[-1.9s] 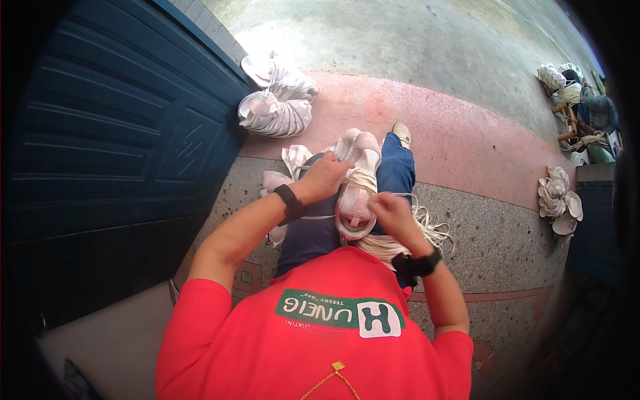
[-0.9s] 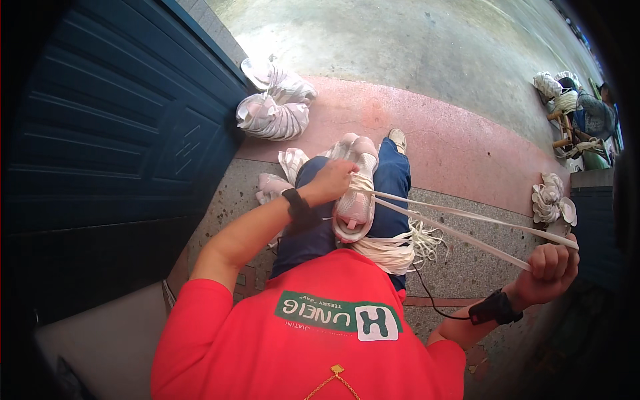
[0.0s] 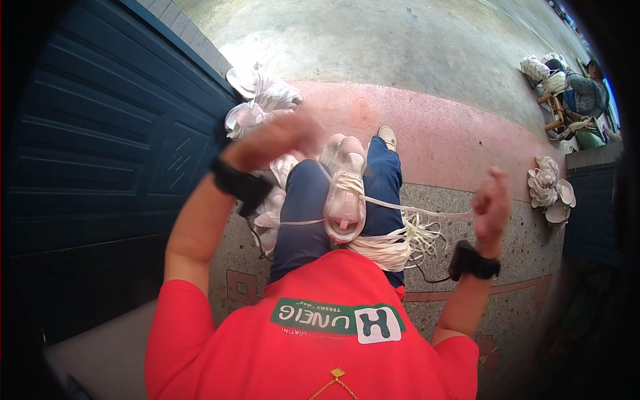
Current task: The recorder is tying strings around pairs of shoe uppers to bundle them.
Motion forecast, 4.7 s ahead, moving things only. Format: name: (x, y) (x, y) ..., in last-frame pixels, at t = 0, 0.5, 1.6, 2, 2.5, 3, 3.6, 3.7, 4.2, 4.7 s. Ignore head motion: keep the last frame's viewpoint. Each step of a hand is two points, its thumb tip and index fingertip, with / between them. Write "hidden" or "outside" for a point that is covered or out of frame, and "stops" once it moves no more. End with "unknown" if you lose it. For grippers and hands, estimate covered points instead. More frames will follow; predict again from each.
white shoelace: (355, 188) (347, 185) (347, 186) (351, 184) (345, 185) (340, 180) (343, 183) (344, 183) (343, 179) (336, 188)
left hand: (305, 127)/(306, 146) (278, 148)/(284, 145) (345, 198)/(345, 195) (344, 195)/(351, 184) (311, 63)/(321, 66) (261, 68)/(270, 68) (331, 191)/(341, 173) (334, 191)/(341, 172) (333, 189)/(336, 166) (204, 183)/(201, 170)
right hand: (493, 178)/(484, 177) (361, 210)/(368, 213) (362, 209)/(361, 191) (359, 197)/(361, 185) (387, 189)/(382, 197) (358, 200)/(358, 199) (352, 198)/(351, 192) (352, 197)/(352, 188) (355, 191)/(357, 183) (363, 186)/(366, 180)

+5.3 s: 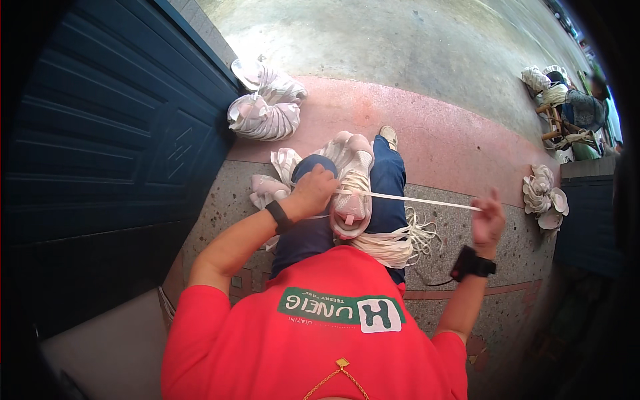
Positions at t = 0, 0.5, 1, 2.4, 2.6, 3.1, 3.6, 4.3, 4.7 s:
left hand: (329, 193)/(334, 189) (311, 182)/(301, 180) (314, 140)/(320, 145) (331, 188)/(327, 195) (333, 188)/(329, 191) (333, 192)/(333, 192) (335, 194)/(337, 193) (344, 197)/(341, 196) (338, 195)/(337, 193)
right hand: (489, 204)/(489, 191) (388, 205)/(385, 190) (418, 185)/(415, 171) (384, 208)/(383, 210) (379, 203)/(380, 203) (373, 202)/(375, 202) (369, 207)/(377, 209) (376, 203)/(377, 199) (372, 207)/(370, 203)

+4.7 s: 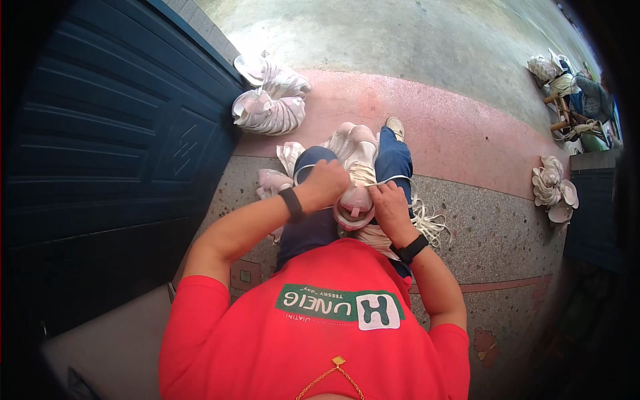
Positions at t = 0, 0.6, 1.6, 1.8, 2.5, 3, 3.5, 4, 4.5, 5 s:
white shoelace: (362, 175) (362, 181) (361, 180) (365, 187) (386, 177) (378, 173) (374, 174) (359, 173) stops
left hand: (340, 187)/(338, 185) (338, 191)/(332, 180) (331, 171)/(332, 168) (330, 170)/(329, 171) (349, 193)/(353, 187) (355, 203)/(363, 194) (358, 205)/(366, 195) (305, 128)/(318, 132) (326, 187)/(332, 184) (328, 186)/(327, 188)
right hand: (375, 198)/(372, 194) (346, 219)/(345, 213) (366, 212)/(371, 211) (418, 230)/(416, 239) (469, 156)/(450, 158) (436, 155)/(415, 164) (428, 164)/(412, 171) (484, 136)/(473, 138) (455, 173)/(451, 183) (405, 213)/(404, 212)

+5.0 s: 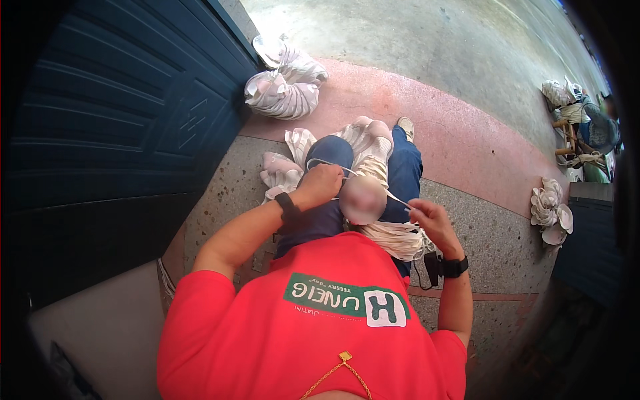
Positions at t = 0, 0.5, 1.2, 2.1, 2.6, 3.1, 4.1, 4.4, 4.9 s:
stack of pink shoe uppers: (367, 172) (370, 173) (370, 172) (369, 172) (367, 173) (367, 173) (360, 171) (355, 164) (370, 154)
stack of pink shoe uppers: (284, 170) (284, 170) (284, 170) (284, 170) (284, 170) (284, 170) (266, 166) (269, 147) (328, 53)
left hand: (340, 176)/(338, 178) (344, 183)/(345, 180) (350, 187)/(345, 181) (350, 192)/(356, 189) (390, 167)/(388, 169) (267, 189)/(269, 191) (269, 170)/(272, 172) (272, 138)/(264, 140) outside
right hand: (413, 213)/(411, 212) (402, 203)/(403, 204) (384, 201)/(386, 199) (383, 203)/(383, 198) (394, 165)/(392, 161) (412, 197)/(412, 192) (369, 163)/(388, 159) (378, 160)/(385, 158) (391, 155)/(386, 155)

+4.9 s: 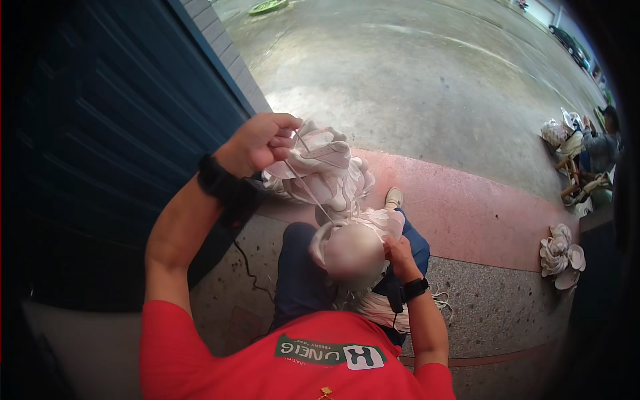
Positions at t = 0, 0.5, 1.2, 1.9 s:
stack of pink shoe uppers: (355, 245) (387, 156) (323, 172) (341, 123)
stack of pink shoe uppers: (320, 168) (318, 230) (259, 245) (337, 188)
left hand: (298, 124)/(285, 127) (240, 11)/(228, 26) (178, 37)/(163, 61) (226, 97)/(225, 112)
right hand: (382, 241)/(378, 240) (402, 228)/(395, 225) (431, 214)/(408, 202) (419, 109)/(403, 111)

